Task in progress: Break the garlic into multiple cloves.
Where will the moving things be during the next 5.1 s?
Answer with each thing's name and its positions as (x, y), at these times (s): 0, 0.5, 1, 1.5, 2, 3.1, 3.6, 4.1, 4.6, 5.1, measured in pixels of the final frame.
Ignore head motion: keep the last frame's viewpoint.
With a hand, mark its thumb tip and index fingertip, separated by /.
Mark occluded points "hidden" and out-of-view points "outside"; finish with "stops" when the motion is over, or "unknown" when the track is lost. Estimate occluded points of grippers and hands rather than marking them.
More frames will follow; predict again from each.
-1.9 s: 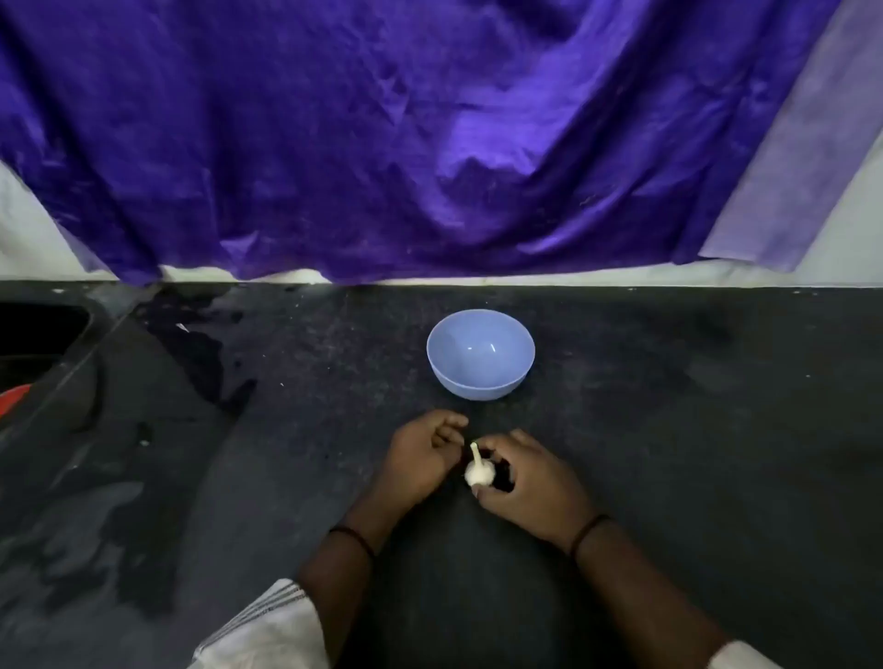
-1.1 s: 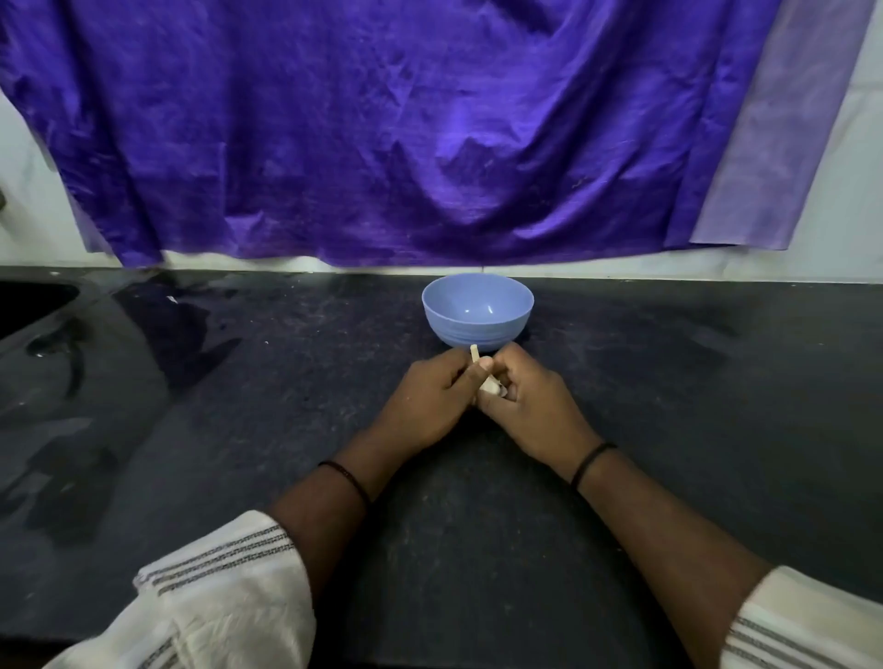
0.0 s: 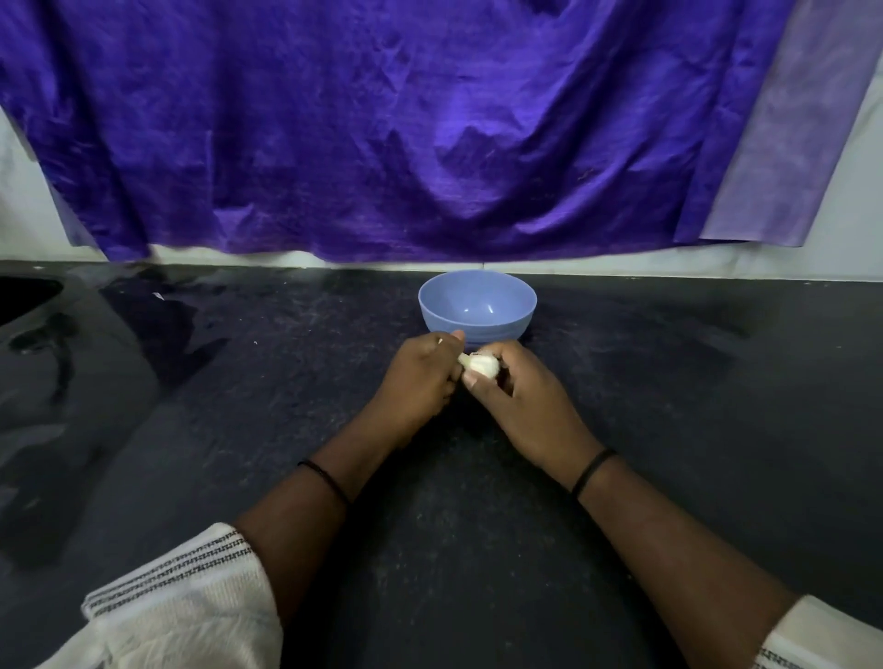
white garlic bulb with stem: (483, 366) (485, 370) (498, 370) (496, 383) (488, 354) (472, 376) (486, 378) (492, 381) (477, 373) (473, 376)
left hand: (458, 329)/(458, 369) (472, 357)/(467, 390) (488, 339)/(484, 387) (487, 348)/(460, 396) (469, 330)/(464, 371) (474, 355)/(488, 373) (485, 358)/(490, 385) (485, 359)/(494, 388) (469, 357)/(487, 372) (463, 359)/(483, 366)
right hand: (467, 372)/(474, 365) (470, 365)/(472, 376) (507, 337)/(488, 387) (488, 351)/(486, 401) (476, 347)/(472, 362) (475, 372)/(466, 365) (483, 378)/(487, 384) (503, 370)/(499, 376) (481, 373)/(476, 361) (489, 372)/(485, 368)

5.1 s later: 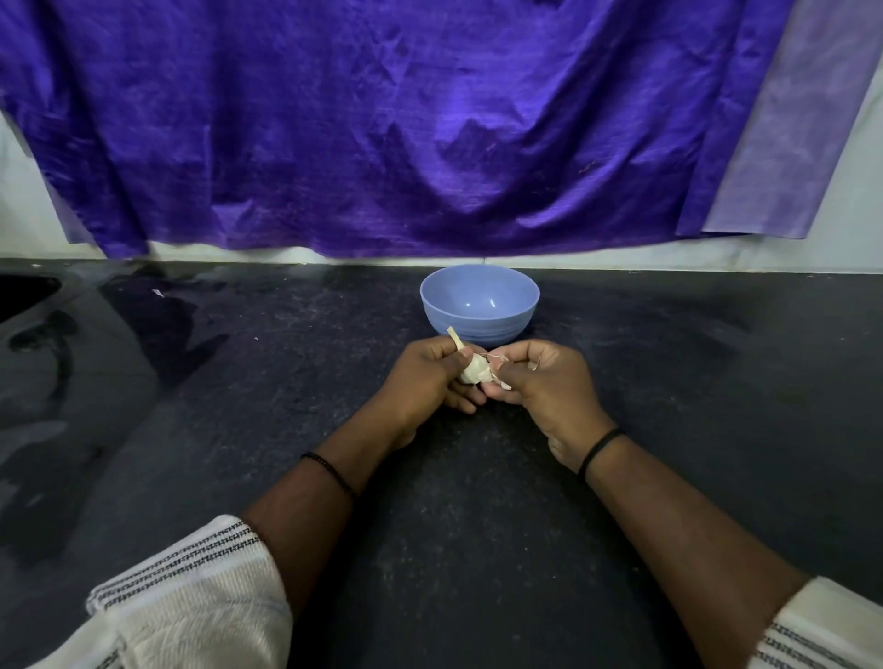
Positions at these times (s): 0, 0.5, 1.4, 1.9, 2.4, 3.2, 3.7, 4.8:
left hand: (466, 353)/(487, 360) (466, 347)/(477, 354) (471, 345)/(479, 350) (487, 363)/(489, 357) (468, 369)/(480, 366) (474, 373)/(485, 369) (483, 370)/(491, 367) (465, 346)/(459, 352)
right hand: (492, 365)/(488, 362) (484, 367)/(483, 363) (483, 367)/(484, 355) (483, 353)/(487, 357) (481, 366)/(473, 353) (485, 375)/(475, 363) (488, 371)/(484, 367) (469, 368)/(467, 361)

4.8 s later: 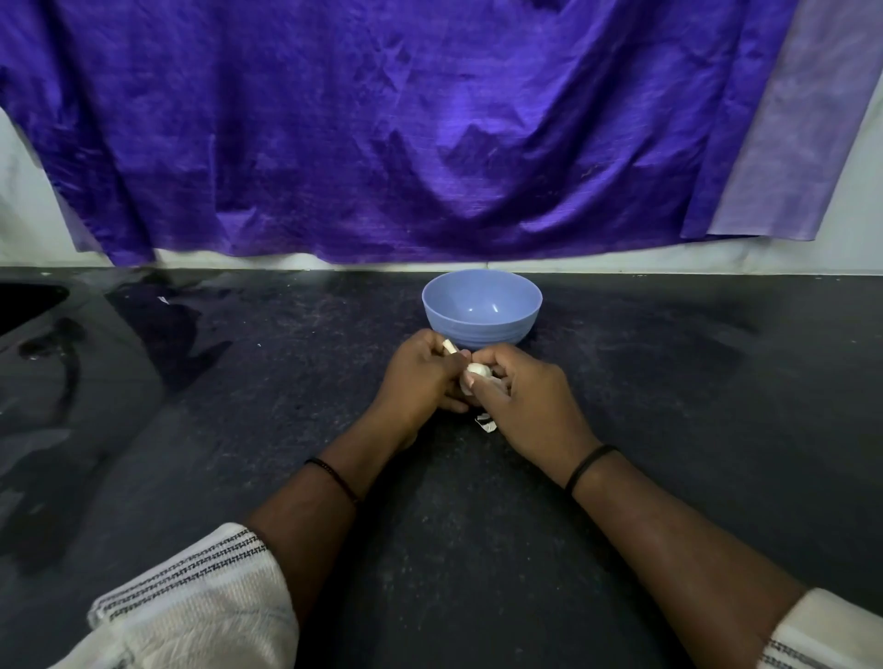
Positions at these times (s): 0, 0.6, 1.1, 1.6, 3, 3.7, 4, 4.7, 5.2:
white garlic bulb with stem: (476, 375) (475, 368) (483, 383) (478, 369) (474, 364) (490, 347) (495, 352) (501, 357) (482, 345)
left hand: (467, 351)/(461, 358) (459, 312)/(474, 368) (483, 336)/(470, 363) (440, 310)/(472, 351) (468, 343)/(473, 355) (488, 341)/(484, 368) (482, 325)/(503, 355) (486, 335)/(506, 371) (465, 321)/(488, 358)
right hand: (471, 374)/(468, 366) (480, 353)/(467, 362) (483, 351)/(460, 369) (489, 344)/(469, 364) (480, 365)/(484, 352) (499, 338)/(495, 354) (502, 331)/(492, 338) (519, 341)/(507, 359) (501, 332)/(483, 345)

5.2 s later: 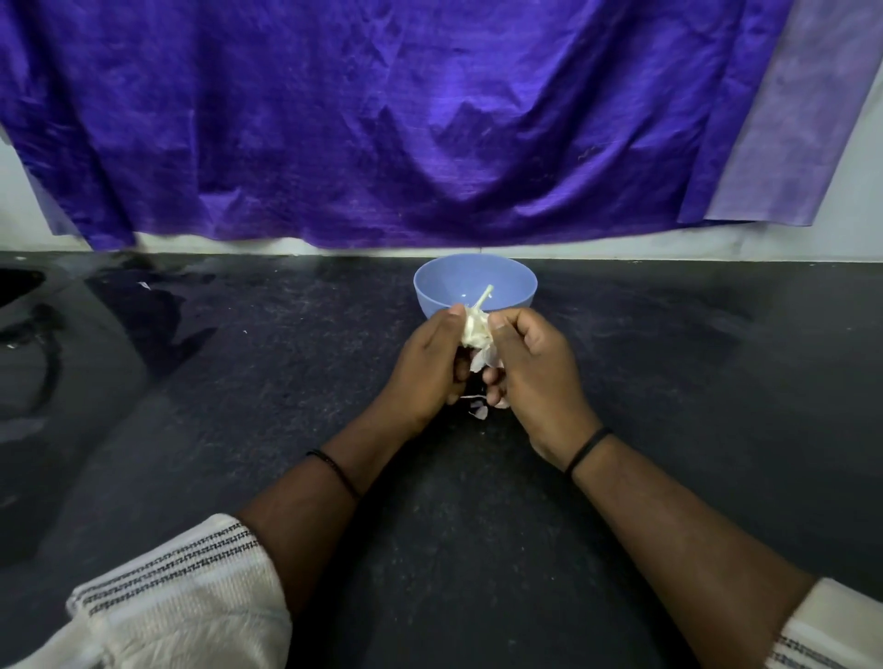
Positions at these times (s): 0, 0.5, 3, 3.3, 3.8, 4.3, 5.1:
left hand: (459, 306)/(482, 345) (477, 319)/(480, 339) (459, 328)/(468, 324) (447, 314)/(461, 318) (454, 318)/(462, 323) (468, 333)/(471, 330) (470, 332)/(479, 328)
right hand: (496, 317)/(477, 331) (499, 330)/(482, 341) (508, 334)/(504, 338) (507, 323)/(505, 324) (489, 339)/(489, 312) (486, 345)/(491, 334) (499, 346)/(481, 340)

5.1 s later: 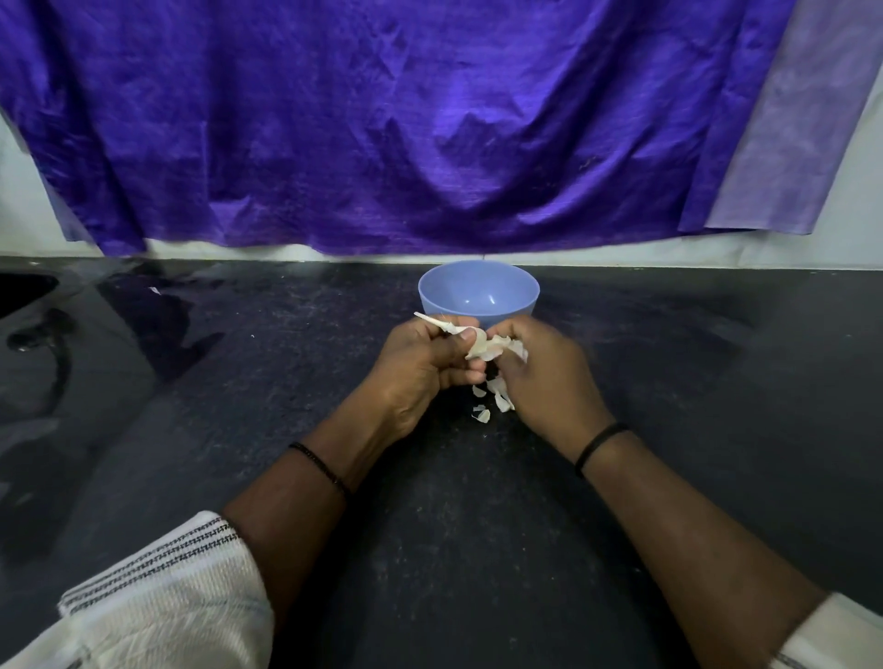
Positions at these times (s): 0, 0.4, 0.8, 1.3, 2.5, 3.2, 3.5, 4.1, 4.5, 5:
white garlic bulb with stem: (475, 342) (460, 352) (455, 343) (442, 334) (472, 344) (476, 340) (479, 343) (465, 322) (463, 331) (473, 336)
left hand: (473, 337)/(482, 332) (460, 322)/(461, 361) (444, 332)/(464, 341) (432, 318)/(457, 340) (458, 297)/(488, 309) (470, 332)/(486, 337) (470, 336)/(489, 334) (450, 316)/(462, 327) (449, 327)/(465, 322) (477, 332)/(488, 328)
right hand: (501, 350)/(484, 345) (481, 351)/(490, 366) (474, 339)/(480, 367) (470, 353)/(467, 367) (466, 353)/(468, 330) (484, 336)/(484, 332) (489, 336)/(483, 329) (489, 336)/(487, 334) (483, 340)/(488, 329) (485, 336)/(481, 329)

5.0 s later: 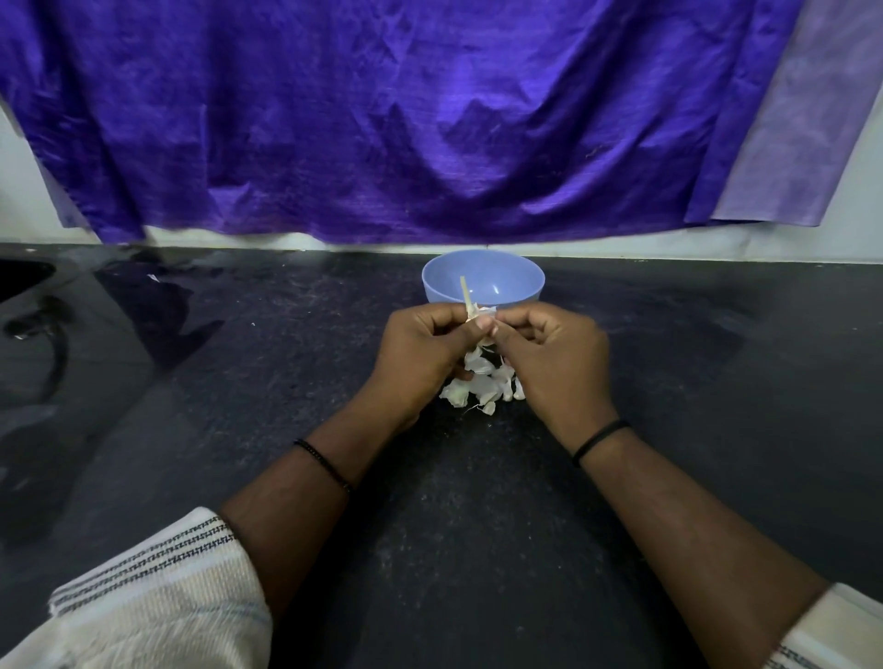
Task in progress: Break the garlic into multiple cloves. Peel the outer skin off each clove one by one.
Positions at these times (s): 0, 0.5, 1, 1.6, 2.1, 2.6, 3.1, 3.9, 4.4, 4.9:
white garlic bulb with stem: (479, 324) (486, 326) (459, 310) (471, 326) (481, 326) (468, 317) (447, 328) (444, 357) (440, 368) (438, 364)
small garlic clove with thin tip: hidden hidden hidden hidden hidden hidden hidden (506, 381) (503, 372) (494, 367)
left hand: (483, 320)/(494, 315) (478, 313)/(490, 320) (455, 294)/(457, 309) (475, 312)/(472, 324) (479, 315)/(479, 318) (463, 304)/(467, 317) (447, 300)/(441, 327) (461, 330)/(445, 353) (460, 343)/(436, 358) (455, 338)/(436, 354)
right hand: (491, 324)/(487, 316) (511, 317)/(500, 320) (470, 358)/(468, 357) (479, 324)/(482, 317) (479, 340)/(471, 357) (483, 327)/(479, 354) (487, 334)/(484, 341) (492, 339)/(499, 351) (486, 374)/(522, 384) (485, 375)/(502, 381)

